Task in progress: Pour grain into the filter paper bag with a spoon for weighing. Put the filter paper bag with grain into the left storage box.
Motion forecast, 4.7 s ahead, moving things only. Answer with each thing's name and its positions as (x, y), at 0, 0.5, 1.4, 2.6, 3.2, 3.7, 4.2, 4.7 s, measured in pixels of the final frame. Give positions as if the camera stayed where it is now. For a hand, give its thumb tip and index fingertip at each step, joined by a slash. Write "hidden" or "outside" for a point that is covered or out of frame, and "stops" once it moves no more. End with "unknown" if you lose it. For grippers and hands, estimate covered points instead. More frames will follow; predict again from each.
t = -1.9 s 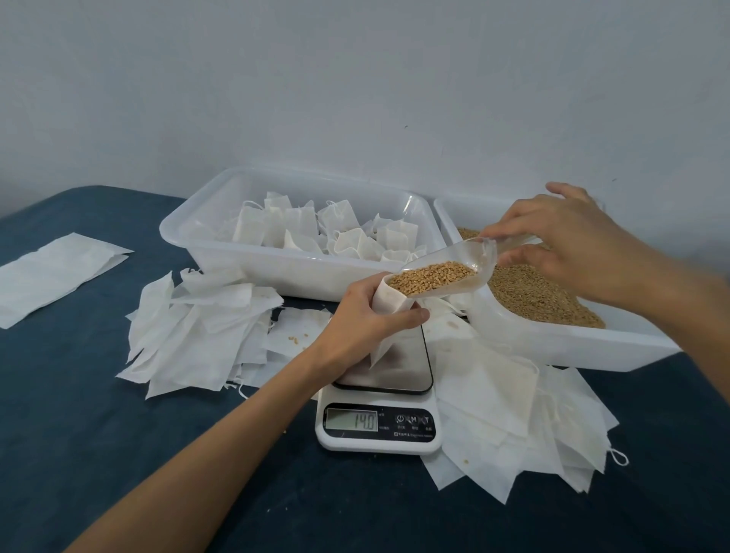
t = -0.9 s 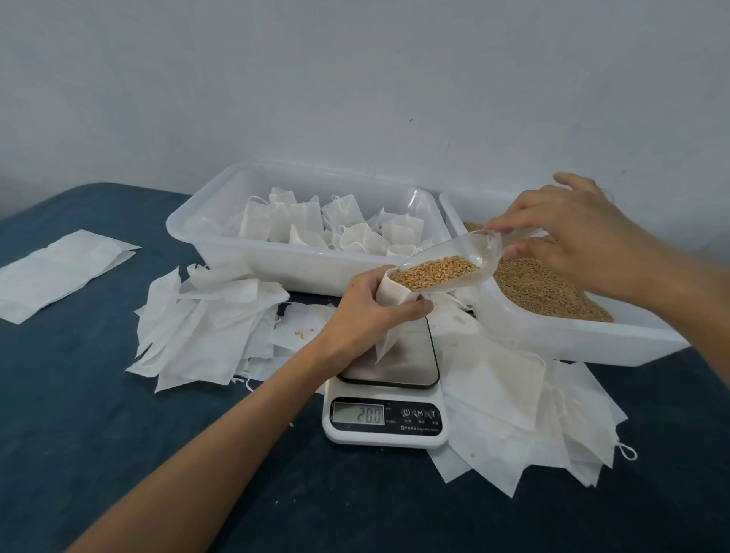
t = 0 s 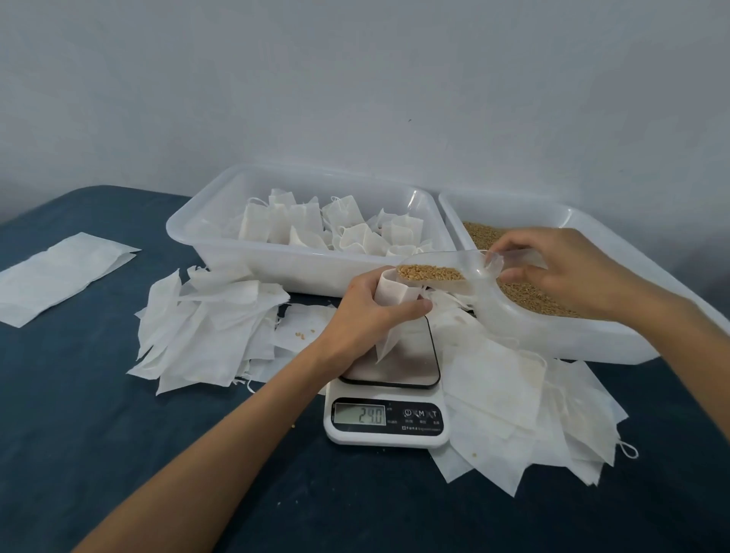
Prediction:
clear plastic scoop: (456, 271) (538, 273) (604, 283) stops
white filter paper bag: (394, 308) (392, 307) (383, 185) (369, 217) stops
white filter paper bag: (497, 379) (497, 379) (497, 379) (506, 379) (441, 302) (423, 293) (428, 292) (411, 296)
left hand: (427, 303)/(425, 285) (427, 298)/(419, 286) (381, 156)/(397, 163) (504, 355)/(511, 352) (422, 279)/(427, 292) (414, 289)/(416, 272) (402, 294)/(415, 279) (417, 313)/(404, 250)
right hand: (502, 275)/(489, 262) (554, 296)/(564, 295) (534, 231)/(510, 239) (556, 233)/(526, 236) (465, 272)/(455, 251) (465, 264)/(477, 260) (437, 285)/(434, 293) (426, 302)/(424, 297)

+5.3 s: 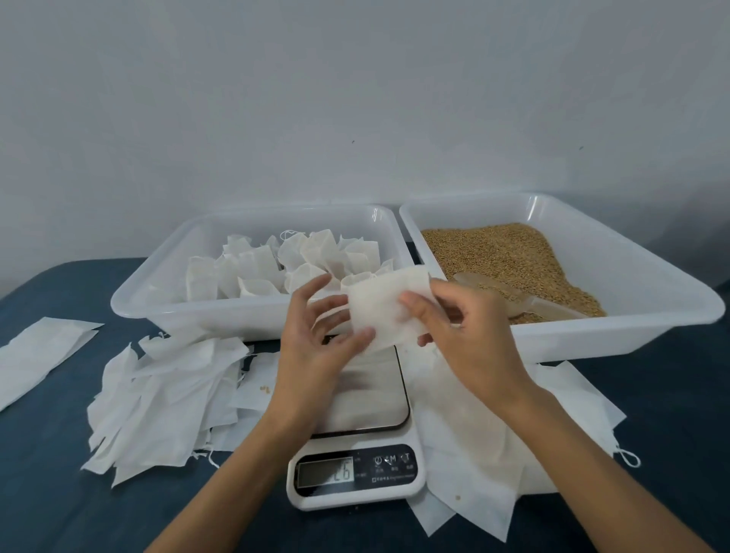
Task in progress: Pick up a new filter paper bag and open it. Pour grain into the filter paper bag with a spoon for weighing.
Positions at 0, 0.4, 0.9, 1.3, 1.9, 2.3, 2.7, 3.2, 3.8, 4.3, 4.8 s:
clear plastic scoop: (510, 298) (510, 298) (510, 298) (510, 298) (510, 298) (493, 299) (565, 295) (534, 278) (550, 266) (477, 259) (349, 313)
white filter paper bag: (388, 308) (382, 313) (380, 341) (368, 353) (351, 347) (348, 344) (348, 341) (344, 338) (346, 337) (349, 340) (358, 344)
left hand: (373, 329)/(334, 275) (357, 315)/(338, 285) (417, 372)/(389, 293) (398, 359)/(394, 306) (387, 344)/(369, 317) (386, 343)/(366, 316) (387, 344)/(368, 318) (380, 347)/(366, 318) (382, 347)/(367, 321) (388, 343)/(374, 317) (393, 345)/(381, 332)
right hand: (406, 292)/(414, 320) (400, 298)/(417, 337) (381, 307)/(430, 340) (335, 290)/(366, 342) (484, 277)/(495, 269) (534, 304)/(546, 303) (614, 267)/(634, 258) (562, 271)/(576, 265) (595, 263)/(616, 266) (527, 267)/(516, 260) (469, 268)/(448, 255)

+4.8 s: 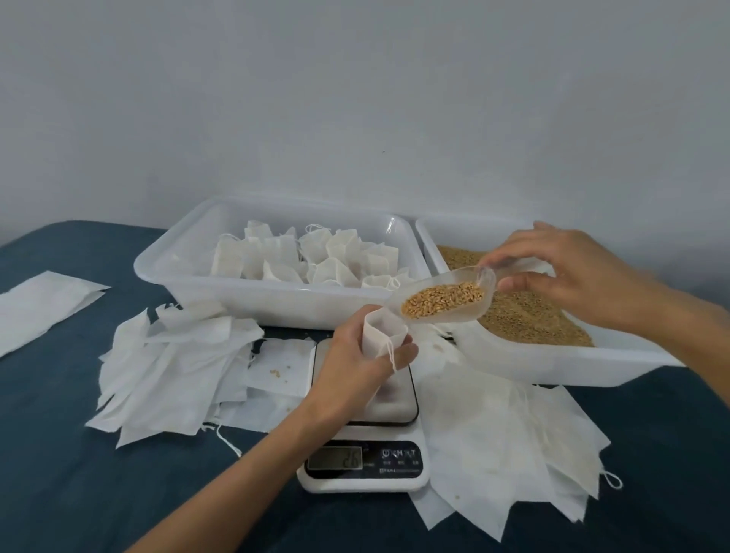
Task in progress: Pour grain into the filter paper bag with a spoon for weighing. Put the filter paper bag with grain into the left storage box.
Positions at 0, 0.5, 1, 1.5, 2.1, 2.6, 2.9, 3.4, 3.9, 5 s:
clear plastic scoop: (456, 294) (430, 296) (431, 298) (432, 300) (432, 300) (434, 299) (434, 300) (483, 279) (497, 314) (506, 316)
white filter paper bag: (383, 340) (382, 340) (383, 341) (381, 341) (380, 341) (377, 348) (376, 348) (374, 351) (355, 330) (274, 257)
left hand: (416, 345)/(402, 332) (413, 346)/(407, 321) (412, 349)/(406, 325) (411, 345)/(406, 327) (411, 347)/(403, 329) (409, 342)/(402, 329) (409, 341)/(402, 327) (407, 340)/(404, 328) (369, 287)/(383, 306) (479, 389)/(478, 362)
right hand: (496, 284)/(478, 269) (487, 275)/(460, 262) (487, 270)/(462, 256) (487, 274)/(462, 258) (486, 276)/(462, 259) (484, 275)/(462, 259) (484, 276)/(462, 263) (504, 296)/(497, 284) (521, 331)/(529, 331) (502, 268)/(485, 257)

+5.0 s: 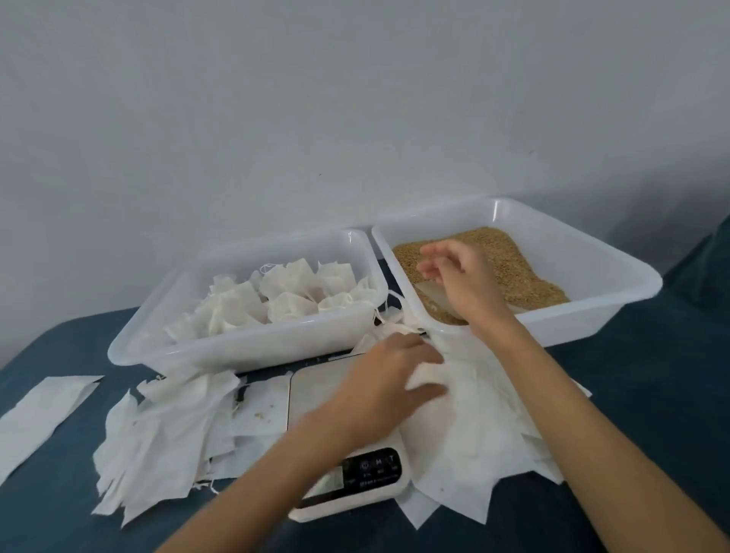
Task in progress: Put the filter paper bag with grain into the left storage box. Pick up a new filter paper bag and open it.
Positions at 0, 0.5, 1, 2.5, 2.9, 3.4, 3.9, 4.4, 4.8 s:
white filter paper bag: (439, 393) (439, 393) (423, 383) (328, 341) (328, 346) (330, 347) (332, 343) (324, 362) (332, 354)
left hand: (443, 380)/(439, 353) (435, 364)/(435, 354) (422, 373)/(414, 352) (326, 342)/(323, 350) (331, 339)/(335, 350) (327, 337)/(334, 345) (326, 334)/(332, 348) (312, 330)/(317, 344) (312, 333)/(316, 346)
right hand: (441, 256)/(424, 251) (442, 260)/(424, 253) (438, 262)/(421, 253) (348, 323)/(347, 320) (323, 333)/(331, 332) (330, 334)/(333, 329) (342, 327)/(336, 330) (342, 340)/(324, 333) (339, 340)/(343, 344)

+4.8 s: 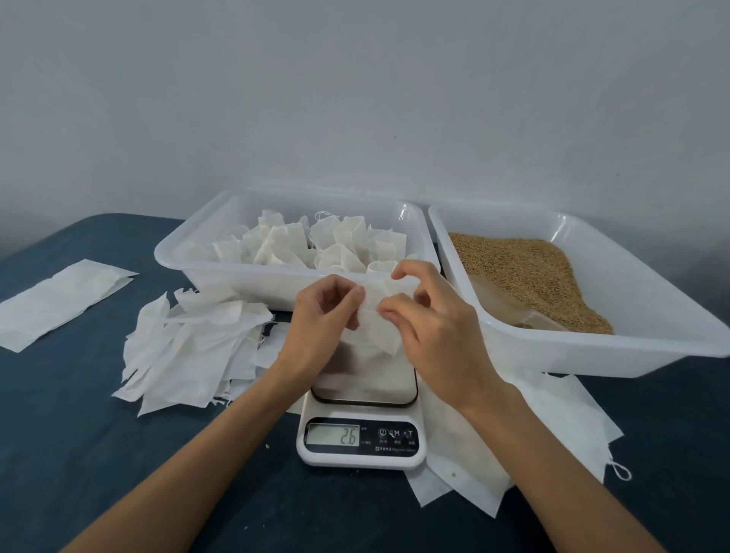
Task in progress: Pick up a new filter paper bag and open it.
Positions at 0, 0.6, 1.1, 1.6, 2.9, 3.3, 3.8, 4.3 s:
white filter paper bag: (380, 316) (368, 321) (381, 311) (393, 288) (393, 302) (394, 332) (384, 325) (381, 334)
left hand: (359, 290)/(359, 304) (361, 290)/(365, 305) (384, 301)/(389, 309) (377, 298)/(370, 295) (340, 283)/(344, 273) (421, 352)/(408, 284) (400, 340)/(408, 301) (413, 334)/(409, 312)
right hand: (388, 304)/(392, 309) (362, 322)/(365, 321) (375, 311)/(382, 319) (419, 270)/(405, 286) (422, 274)/(444, 318) (375, 254)/(385, 317) (338, 247)/(381, 317) (327, 265)/(374, 336)

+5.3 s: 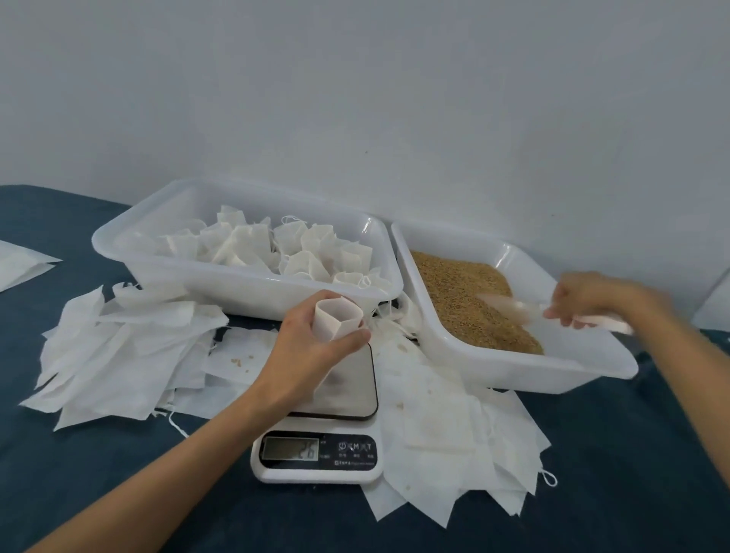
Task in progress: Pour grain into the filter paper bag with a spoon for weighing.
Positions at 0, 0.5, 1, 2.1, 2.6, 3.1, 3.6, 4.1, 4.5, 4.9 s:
clear plastic scoop: (519, 309) (509, 326) (508, 324) (428, 295) (414, 293) (410, 294) stops
right hand: (547, 316)/(564, 321) (529, 323)/(547, 320) (535, 329)/(543, 323) (461, 306)/(450, 301) (452, 292)/(434, 275) (449, 286)/(432, 269) (448, 284)/(432, 264) stops

